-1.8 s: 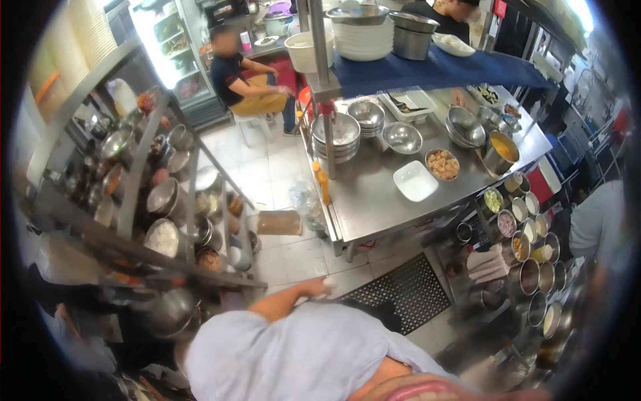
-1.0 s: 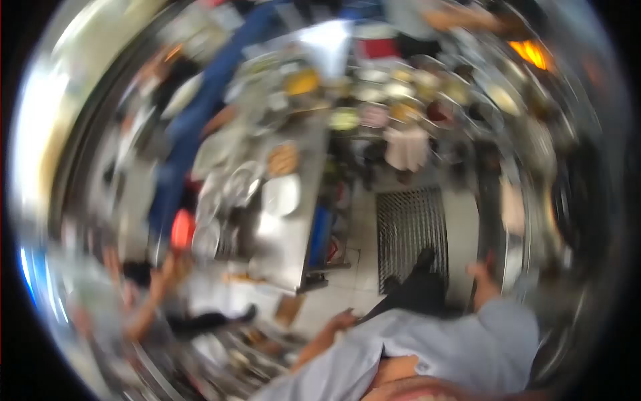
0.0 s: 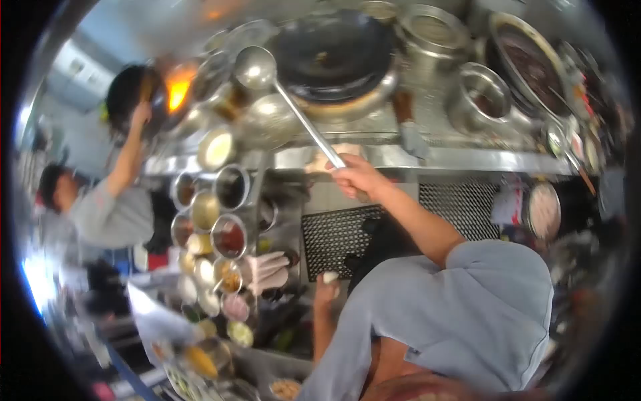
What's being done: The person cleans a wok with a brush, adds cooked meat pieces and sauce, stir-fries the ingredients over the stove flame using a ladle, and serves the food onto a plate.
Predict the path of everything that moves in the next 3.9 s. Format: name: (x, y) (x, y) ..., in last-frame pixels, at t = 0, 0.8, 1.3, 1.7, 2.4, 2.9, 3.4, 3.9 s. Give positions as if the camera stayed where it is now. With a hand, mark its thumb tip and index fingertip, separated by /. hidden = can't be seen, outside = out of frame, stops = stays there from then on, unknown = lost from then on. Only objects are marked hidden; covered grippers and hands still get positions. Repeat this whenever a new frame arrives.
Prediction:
long steel ladle: (290, 105) (516, 122) (401, 59) (350, 64) (264, 218) (204, 321) (184, 278) (237, 249)
small steel bowl: (285, 389) (285, 389) (285, 389) (285, 389) (285, 389) (285, 389) (261, 385) (226, 335)
small white cloth: (330, 278) (303, 279) (326, 296) (361, 319) (332, 361) (308, 370) (279, 377) (259, 346)
cooked meat pieces: (285, 389) (285, 389) (285, 389) (285, 389) (285, 389) (285, 389) (263, 385) (229, 333)
left hand: (335, 282)/(331, 276) (309, 280)/(309, 277) (331, 292)/(333, 292) (350, 312)/(357, 310) (320, 366)/(317, 363) (304, 375)/(302, 377) (269, 384)/(268, 379) (244, 348)/(245, 342)
right hand: (334, 175)/(327, 169) (523, 155)/(524, 162) (425, 113)/(421, 102) (368, 92)/(360, 90) (332, 248)/(323, 251) (255, 315)/(251, 317) (239, 276)/(238, 275) (288, 271)/(289, 263)

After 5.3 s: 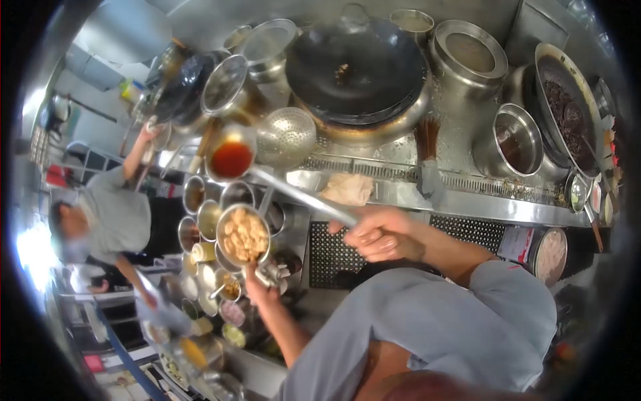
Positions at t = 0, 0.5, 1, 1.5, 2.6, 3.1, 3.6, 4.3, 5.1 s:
long steel ladle: (285, 187) (394, 77) (390, 96) stops
small steel bowl: (243, 236) (320, 67) (334, 48) (279, 279) hidden hidden hidden hidden hidden
small white cloth: (268, 278) (295, 79) (314, 48) (297, 312) (314, 386) (288, 366) (261, 364) (263, 370) (259, 373)
pink striped towel: (263, 285) (263, 285) (263, 285) (263, 285) (280, 289) (270, 281) stops
cooked meat pieces: (243, 236) (323, 78) (354, 82) stops
left hand: (250, 263)/(256, 257) (298, 78)/(288, 72) (328, 63)/(327, 52) (290, 303)/(285, 299) (306, 393)/(305, 388) (287, 361)/(282, 366) (263, 361)/(257, 368) (264, 359)/(258, 367) (262, 364)/(256, 372)
right hand: (357, 232)/(336, 231) (431, 133)/(424, 123) (422, 146)/(422, 131) (362, 235)/(354, 230) (263, 290)/(269, 283) (272, 286)/(278, 280) (220, 298)/(222, 295) (227, 294)/(228, 287) (229, 296)/(228, 291)

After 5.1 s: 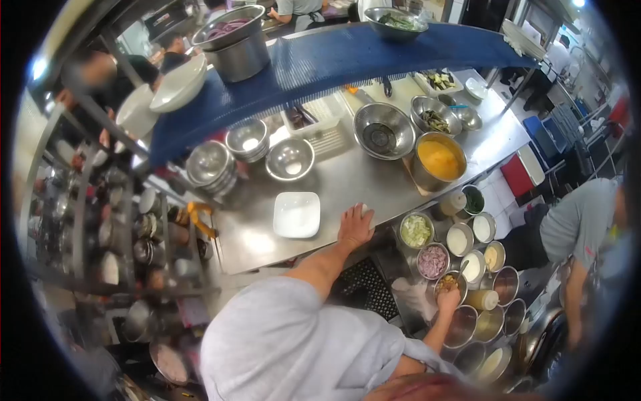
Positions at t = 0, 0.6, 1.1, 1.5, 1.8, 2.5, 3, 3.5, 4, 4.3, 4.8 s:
small white cloth: (367, 213) (360, 294) (341, 329) (325, 355) (315, 369) (328, 387) outside outside outside outside outside
left hand: (371, 229)/(371, 211) (369, 299)/(371, 291) (291, 309)/(292, 306) (292, 324)/(294, 319) (318, 375)/(317, 369) (324, 393)/(334, 388) outside outside outside outside outside
right hand: (445, 284)/(447, 283) (460, 295)/(460, 291) outside unknown

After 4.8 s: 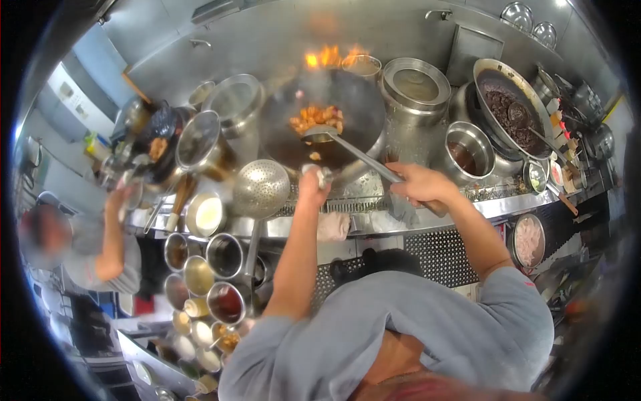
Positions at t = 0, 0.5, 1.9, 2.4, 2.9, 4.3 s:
long steel ladle: (359, 154) (365, 138) (453, 93) (445, 114) (396, 106) (216, 227)
small white cloth: (317, 174) (326, 194) (331, 293) (338, 330) (236, 283) (192, 235)
cooked meat pieces: (317, 120) (314, 102) (317, 122) stops
left hand: (317, 172)/(317, 169) (323, 183)/(324, 180) (341, 291)/(335, 290) (343, 326)/(336, 328) (244, 285)/(232, 269) (199, 243)/(196, 234)
right hand: (394, 192)/(387, 170) (398, 191)/(396, 169) (460, 117)/(459, 114) (454, 132)/(449, 134) (396, 157)/(397, 147) (244, 251)/(243, 243)

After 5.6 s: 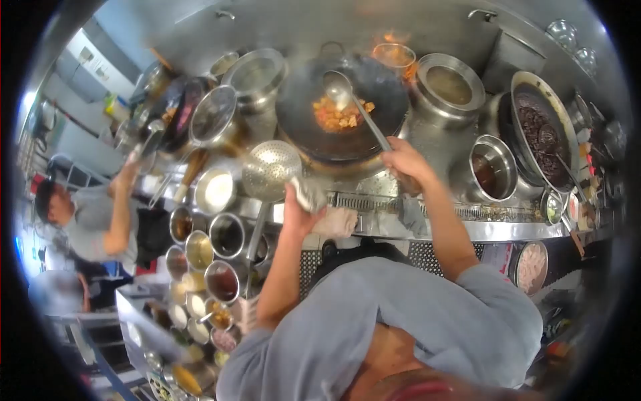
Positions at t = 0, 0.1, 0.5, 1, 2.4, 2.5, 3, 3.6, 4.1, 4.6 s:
long steel ladle: (365, 116) (366, 115) (372, 126) (391, 147) (367, 137) (365, 137) (368, 156) (353, 149) (369, 131) (369, 154)
small white cloth: (309, 193) (322, 164) (339, 159) (342, 160) (328, 172) (327, 158) (328, 169) (323, 163) (323, 177) (332, 171)
cooked meat pieces: (340, 113) (340, 113) (335, 115) (336, 113) (339, 93) (338, 108) (340, 110) (341, 114) (338, 87) (340, 115)
left hand: (287, 184)/(309, 182) (301, 156)/(319, 158) (331, 142)/(340, 149) (342, 147)/(345, 150) (328, 165)/(331, 164) (326, 151)/(329, 152) (331, 156)/(334, 156) (328, 157)/(330, 155) (327, 172)/(330, 171) (332, 156)/(338, 160)
right hand: (384, 158)/(382, 150) (377, 157)/(380, 151) (389, 172)/(389, 160) (404, 208)/(406, 187) (396, 180)/(393, 154) (399, 187)/(398, 164) (406, 201)/(403, 174) (396, 195)/(390, 169) (399, 185)/(401, 154) (404, 199)/(401, 171)

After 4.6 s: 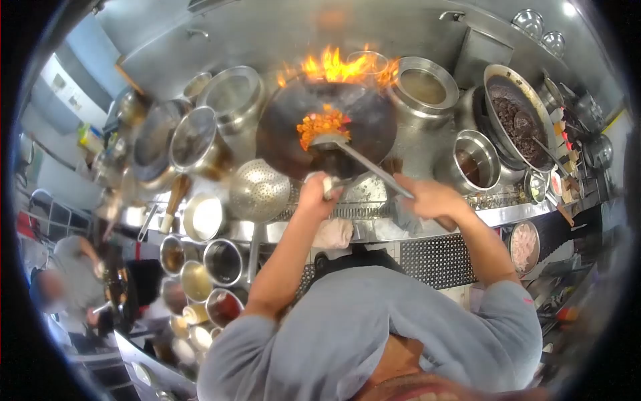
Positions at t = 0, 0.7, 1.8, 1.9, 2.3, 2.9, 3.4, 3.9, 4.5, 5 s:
long steel ladle: (365, 162) (359, 151) (342, 183) (341, 183) (342, 185) (361, 174) (349, 183) (339, 378) outside outside
black wok: (327, 128) (328, 125) (332, 141) (333, 140) (333, 140) (338, 142) (334, 169) (331, 388) outside (451, 346)
small white cloth: (325, 183) (323, 176) (317, 209) (315, 210) (318, 217) (351, 206) (358, 223) (400, 371) (427, 361) (425, 303)
cooked meat pieces: (324, 127) (321, 128) (313, 146) (313, 144) (317, 144) (323, 155) (315, 181) outside outside outside
left hand: (323, 169)/(329, 172) (325, 176)/(328, 174) (319, 203)/(324, 204) (317, 205)/(322, 207) (323, 207)/(325, 209) (354, 196)/(353, 196) (361, 214)/(359, 214) (401, 367)/(386, 369) (426, 360)/(420, 362) (434, 305)/(425, 309)
right hand: (404, 201)/(396, 176) (396, 194)/(389, 175) (378, 222)/(362, 234) (369, 241)/(365, 246) (371, 264)/(371, 258) (380, 264)/(379, 261) (403, 184)/(394, 193) (378, 332)/(376, 338) outside outside

